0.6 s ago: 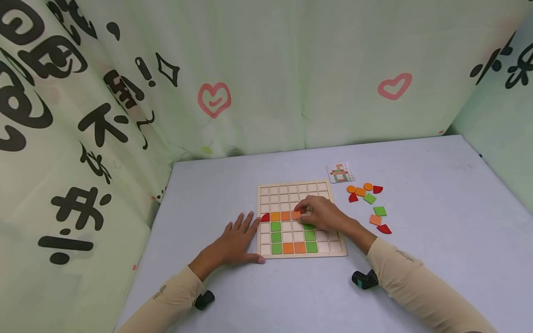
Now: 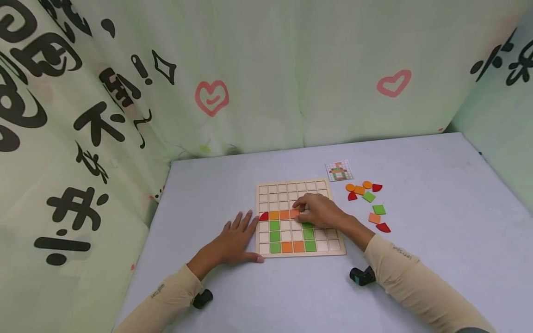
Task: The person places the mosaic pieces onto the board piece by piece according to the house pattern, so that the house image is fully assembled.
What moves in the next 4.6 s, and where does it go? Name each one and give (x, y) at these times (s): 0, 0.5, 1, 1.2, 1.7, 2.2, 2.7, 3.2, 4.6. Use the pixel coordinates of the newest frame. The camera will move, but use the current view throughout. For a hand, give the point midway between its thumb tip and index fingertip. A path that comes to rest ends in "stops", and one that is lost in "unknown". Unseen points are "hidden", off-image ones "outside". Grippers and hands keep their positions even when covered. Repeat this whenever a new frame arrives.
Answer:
orange square tile: (375, 218) hidden hidden hidden (374, 217) (374, 216) (363, 210) (342, 211) (309, 212)
right hand: (301, 213) (317, 211) (361, 212) (370, 213) (373, 216) (373, 217) (365, 211) (347, 211) (316, 211)

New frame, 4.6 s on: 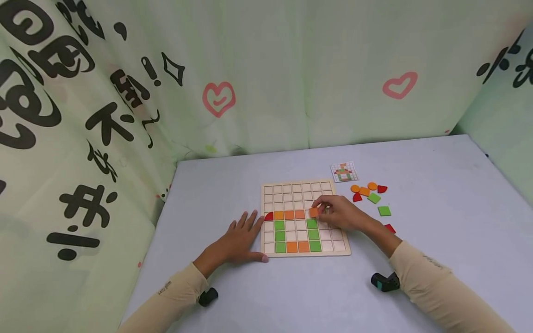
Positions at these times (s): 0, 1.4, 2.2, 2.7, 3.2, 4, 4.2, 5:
right hand: (321, 212) (316, 213) (319, 210) (345, 199) (359, 195) (360, 198) (360, 199) (352, 203)

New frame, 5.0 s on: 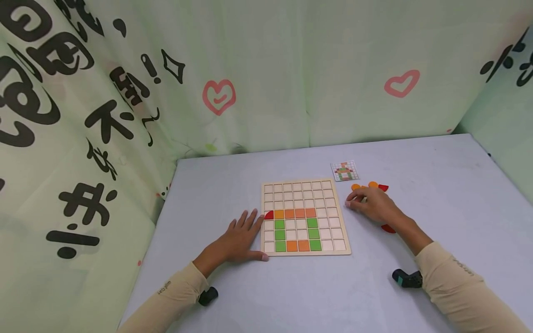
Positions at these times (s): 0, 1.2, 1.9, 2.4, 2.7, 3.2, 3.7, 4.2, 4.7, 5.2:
red quarter-circle tile: (351, 202) (340, 208) (326, 209) (325, 210) (324, 210) stops
right hand: (353, 203) (342, 209) (327, 210) (328, 211) (329, 211) (327, 212) (327, 212) (328, 211) (342, 206) (369, 198)

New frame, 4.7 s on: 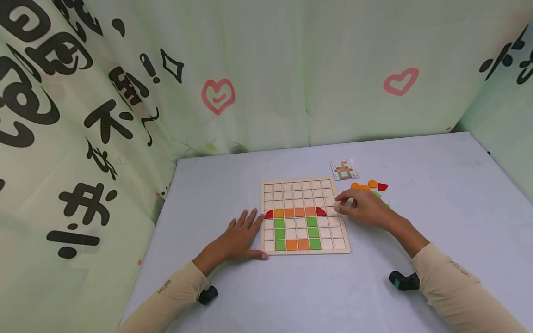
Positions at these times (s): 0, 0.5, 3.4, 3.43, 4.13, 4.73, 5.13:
red quarter-circle tile: (382, 187) hidden (366, 194) (364, 194) (350, 202) (325, 202) (308, 203)
right hand: (342, 205) (368, 197) (367, 196) (367, 197) (355, 202) (331, 203) (313, 203)

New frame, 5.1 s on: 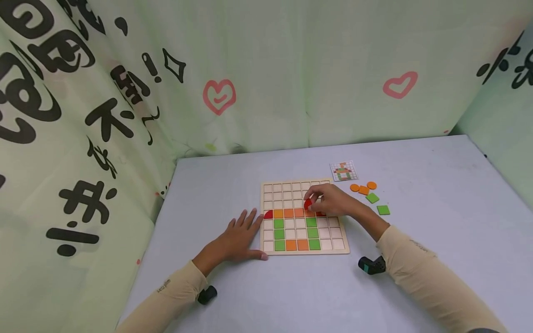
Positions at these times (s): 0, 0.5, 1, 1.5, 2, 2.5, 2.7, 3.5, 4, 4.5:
red quarter-circle tile: (307, 203) (291, 202) (281, 200) (280, 200) (277, 204) stops
right hand: (312, 203) (296, 201) (286, 201) (283, 201) (285, 202) (286, 202) (286, 203) (303, 200) (351, 195) (376, 196)

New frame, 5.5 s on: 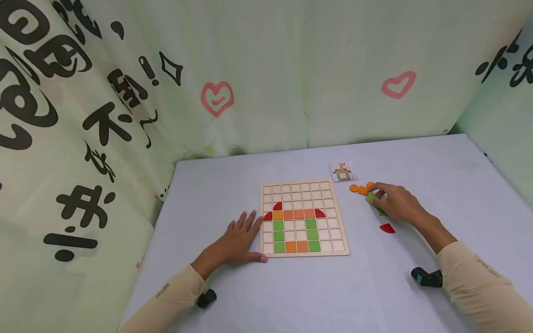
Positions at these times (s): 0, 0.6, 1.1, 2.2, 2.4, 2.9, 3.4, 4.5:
green square tile: (371, 198) (363, 196) (350, 197) (310, 202) (305, 204) (292, 203) (287, 206) (287, 206)
right hand: (373, 197) (367, 197) (356, 198) (318, 202) (312, 203) (299, 202) (295, 205) (345, 197)

